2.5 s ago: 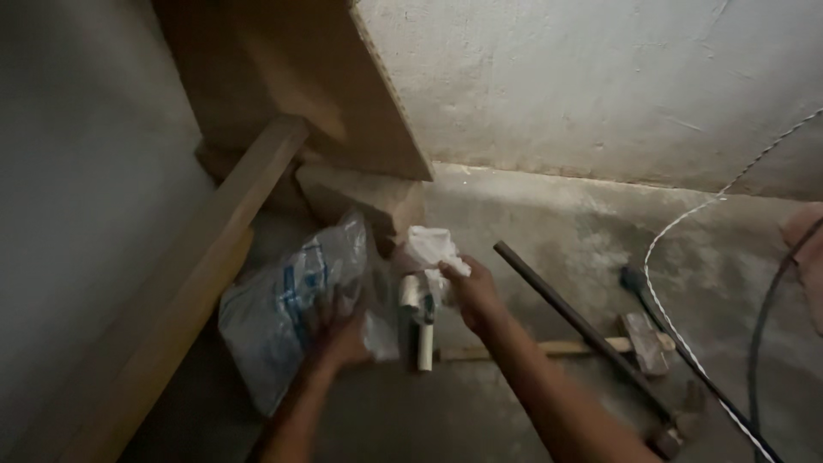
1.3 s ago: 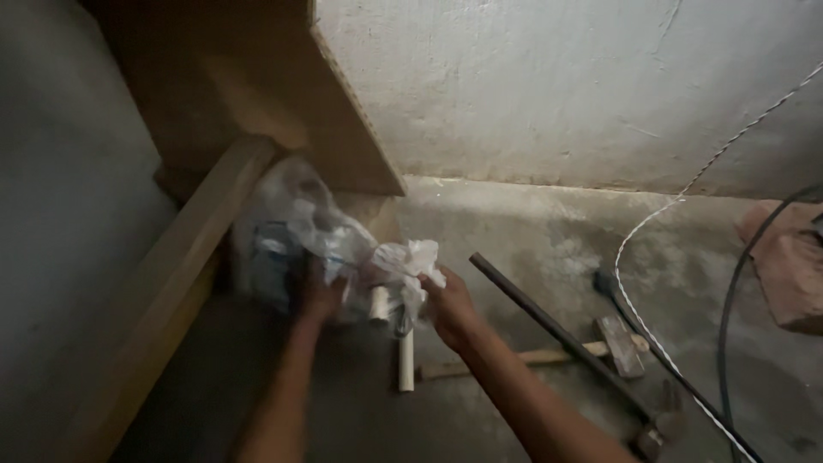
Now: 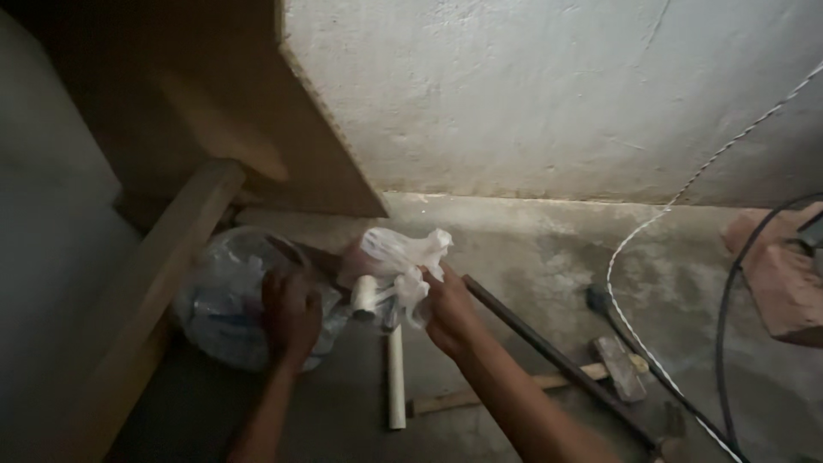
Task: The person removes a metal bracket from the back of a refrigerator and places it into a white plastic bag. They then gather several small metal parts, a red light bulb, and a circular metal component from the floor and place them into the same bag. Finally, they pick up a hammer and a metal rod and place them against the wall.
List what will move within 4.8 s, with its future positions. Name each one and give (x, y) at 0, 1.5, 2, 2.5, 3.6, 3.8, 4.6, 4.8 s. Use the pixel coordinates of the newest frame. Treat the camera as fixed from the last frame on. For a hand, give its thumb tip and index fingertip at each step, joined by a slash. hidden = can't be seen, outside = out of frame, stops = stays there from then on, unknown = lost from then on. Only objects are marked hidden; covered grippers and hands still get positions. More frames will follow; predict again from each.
small white plastic bag of parts: (393, 270) (311, 196) (322, 212) (312, 207) (310, 223) stops
left hand: (320, 292)/(299, 268) (302, 217)/(280, 207) (323, 229)/(279, 218) (321, 232)/(279, 218) (323, 263)/(263, 249) (318, 273)/(262, 249) (533, 277)/(536, 216) (560, 249)/(534, 195)
right hand: (421, 265)/(410, 255) (363, 211)/(353, 199) (359, 234)/(368, 210) (358, 263)/(363, 227) (392, 287)/(400, 242) (414, 290)/(426, 237) (586, 287)/(586, 230) (631, 255)/(653, 200)

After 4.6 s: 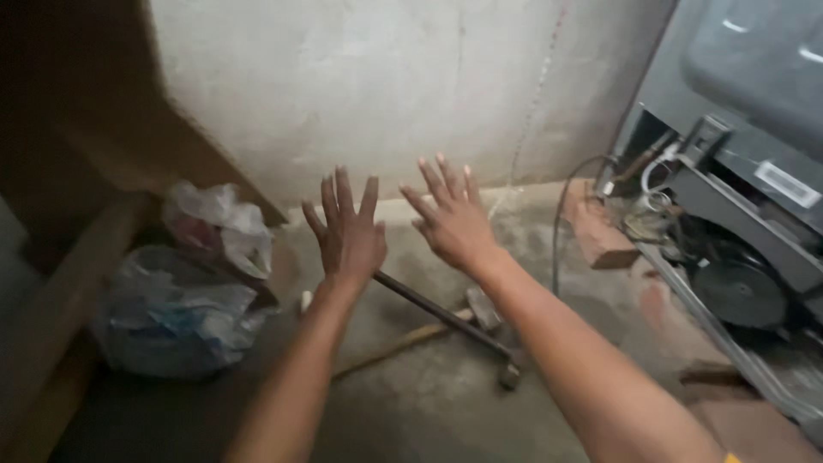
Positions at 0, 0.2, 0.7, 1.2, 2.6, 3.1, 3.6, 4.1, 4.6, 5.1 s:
claw hammer with dark metal pipe handle: (440, 313) (440, 313) (440, 313) (440, 313) (489, 203) (481, 132) (412, 83) (394, 77) (364, 107) (372, 149)
left hand: (382, 227)/(370, 179) (399, 204)/(371, 167) (364, 194)/(387, 201) (408, 276)/(397, 223) (494, 154)/(482, 169) (424, 91)/(416, 88) (359, 95)/(349, 99) (359, 93)/(341, 86) (382, 113)/(361, 106) (374, 146)/(369, 143)
right hand: (415, 225)/(405, 183) (436, 195)/(441, 155) (493, 156)/(467, 164) (457, 277)/(471, 231) (489, 244)/(486, 248) (452, 172)/(456, 180) (395, 123)/(405, 127) (390, 127)/(393, 117) (370, 123)/(360, 126) (379, 171)/(382, 170)

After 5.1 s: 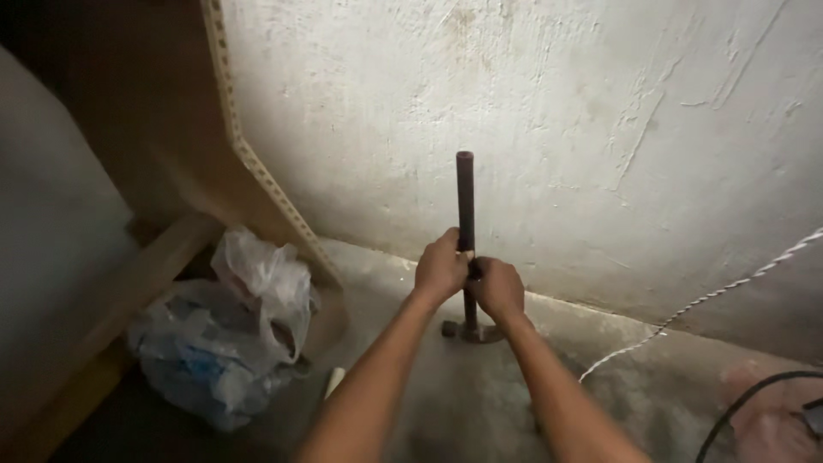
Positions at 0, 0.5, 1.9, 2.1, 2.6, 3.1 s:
left hand: (469, 252)/(464, 244) (478, 252)/(473, 242) (481, 245)/(463, 209) (480, 242)/(462, 206) (479, 248)/(461, 215) (481, 251)/(461, 219)
right hand: (467, 277)/(472, 274) (476, 271)/(479, 266) (484, 245)/(492, 206) stops

